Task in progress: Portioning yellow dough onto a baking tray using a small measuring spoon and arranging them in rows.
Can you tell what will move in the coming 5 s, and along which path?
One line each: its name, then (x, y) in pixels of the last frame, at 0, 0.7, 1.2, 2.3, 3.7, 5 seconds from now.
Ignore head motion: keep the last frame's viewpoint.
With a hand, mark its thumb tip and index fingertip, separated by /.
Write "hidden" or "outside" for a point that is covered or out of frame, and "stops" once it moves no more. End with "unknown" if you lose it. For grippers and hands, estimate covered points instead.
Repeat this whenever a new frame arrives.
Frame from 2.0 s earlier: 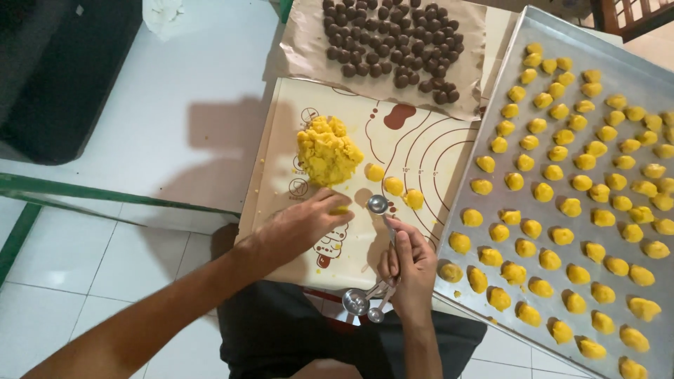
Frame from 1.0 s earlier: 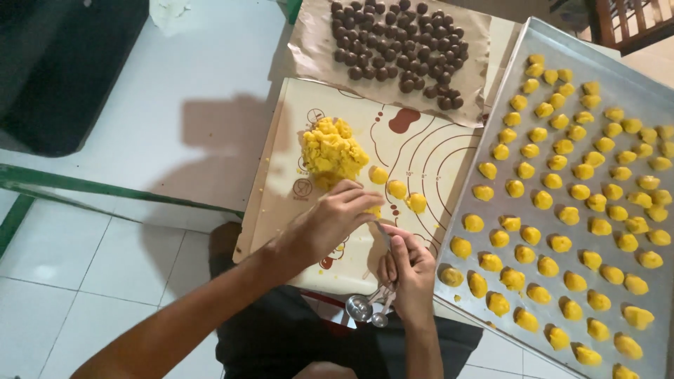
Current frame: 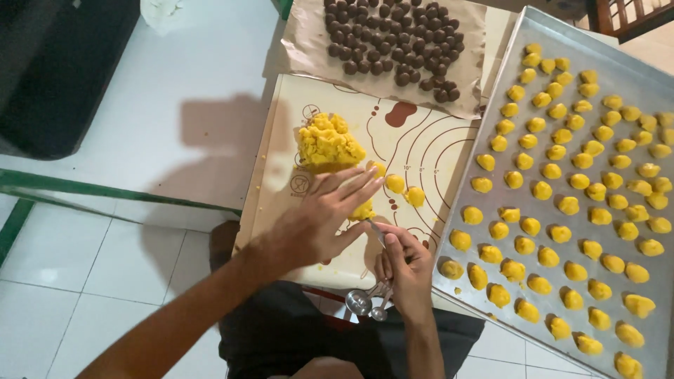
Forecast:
small yellow dough portion: (362, 211) (363, 210) (363, 209) (359, 214) (362, 218) (351, 219)
left hand: (370, 228)/(383, 184) (371, 222)/(380, 207) (352, 223)/(362, 193) (355, 231)/(357, 196) (365, 244)/(372, 197) (356, 236)/(369, 211)

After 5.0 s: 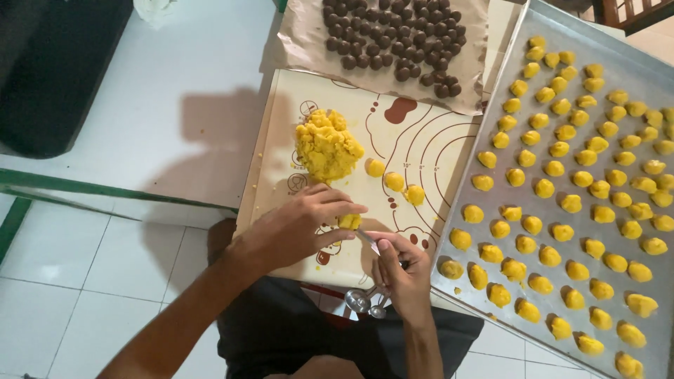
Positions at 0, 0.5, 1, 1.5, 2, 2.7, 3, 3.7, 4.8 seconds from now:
left hand: (354, 237)/(367, 212) (344, 242)/(353, 230) (345, 235)/(355, 221) (354, 229)/(357, 223) (345, 238)/(352, 230) (352, 232)/(364, 203) (343, 235)/(362, 206) (355, 259)/(352, 204) (373, 225)/(364, 200)

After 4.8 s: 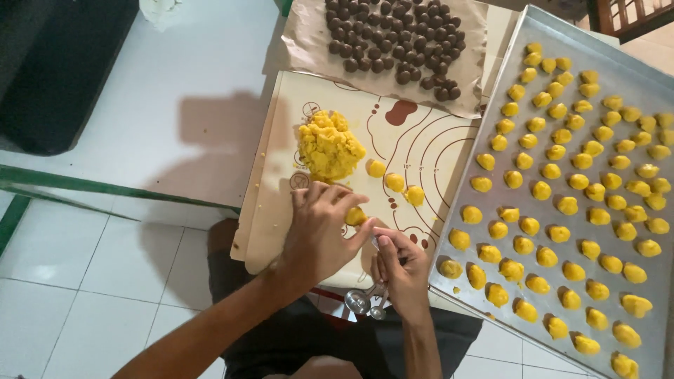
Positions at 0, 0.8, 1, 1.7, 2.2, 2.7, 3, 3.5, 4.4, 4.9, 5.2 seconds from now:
small yellow dough portion: (355, 216) (356, 220) (352, 215) (354, 219) (347, 221) (341, 223) (348, 224) (347, 224) (346, 223) (341, 228) (342, 227)
left hand: (374, 222)/(364, 198) (361, 220)/(374, 209) (364, 236)/(377, 220) (347, 238)/(360, 207) (352, 236)/(358, 221) (360, 230)/(360, 233) (361, 222)/(368, 219) (347, 224)/(356, 217) (350, 243)/(368, 214) (357, 248)/(363, 239) (358, 218)/(357, 223)
right hand: (381, 239)/(368, 233) (383, 239)/(366, 232) (383, 239)/(368, 235) (384, 240)/(366, 232) (377, 244)/(360, 239) (376, 247)/(359, 241) (379, 245)/(362, 239) (379, 244)/(362, 237) (376, 244)/(360, 238) stops

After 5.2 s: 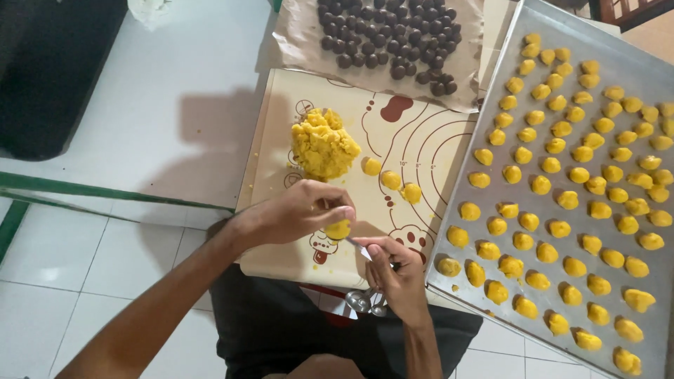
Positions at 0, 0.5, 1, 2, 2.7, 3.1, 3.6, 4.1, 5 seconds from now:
small yellow dough portion: (337, 228) (341, 224) (344, 223) (345, 222) (340, 230) (347, 227) (351, 225) (355, 223) (340, 226)
left hand: (353, 219)/(352, 223) (342, 226)/(357, 208) (345, 236)/(361, 212) (347, 236)/(358, 210) (344, 243)/(351, 230) (334, 220)/(349, 215) (334, 226)/(351, 221) (356, 226)/(365, 217) (338, 239)/(344, 218)

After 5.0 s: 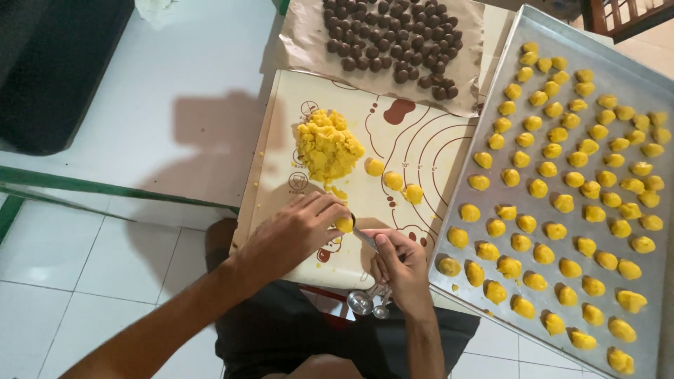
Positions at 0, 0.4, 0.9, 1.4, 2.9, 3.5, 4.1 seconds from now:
metal measuring spoon set: (370, 241) (378, 255) (394, 263) (386, 257) (376, 233) stops
small yellow dough portion: (344, 223) (395, 222) (447, 213) (434, 208) (428, 207) stops
left hand: (343, 236)/(349, 215) (384, 233)/(399, 211) (419, 211)/(445, 198) (416, 205)/(441, 195) (330, 187)/(306, 156) (337, 198)/(310, 161) (313, 144)/(313, 118)
right hand: (379, 237)/(360, 234) (379, 239)/(368, 245) (379, 243)/(392, 275) (376, 238)/(379, 262) (389, 234)/(370, 227) stops

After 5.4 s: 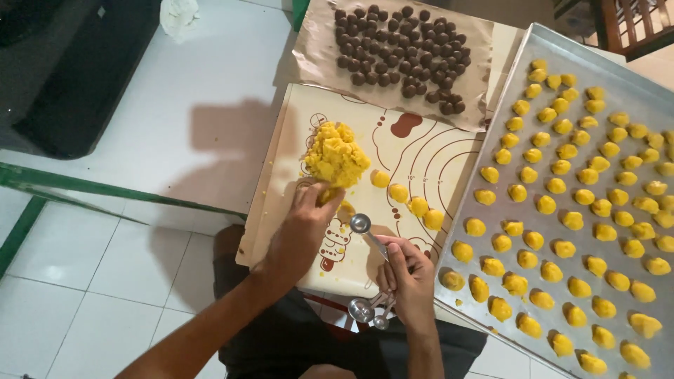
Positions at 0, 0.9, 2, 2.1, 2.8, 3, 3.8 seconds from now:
small yellow dough portion: (330, 195) (337, 195) (337, 210) (337, 211) (340, 213) (352, 224) (365, 227)
left hand: (330, 213)/(339, 188) (334, 222)/(352, 211) (346, 223)/(355, 209) (343, 227)/(349, 212) (343, 221)/(349, 204) (353, 238)/(367, 211) (357, 234)/(372, 206)

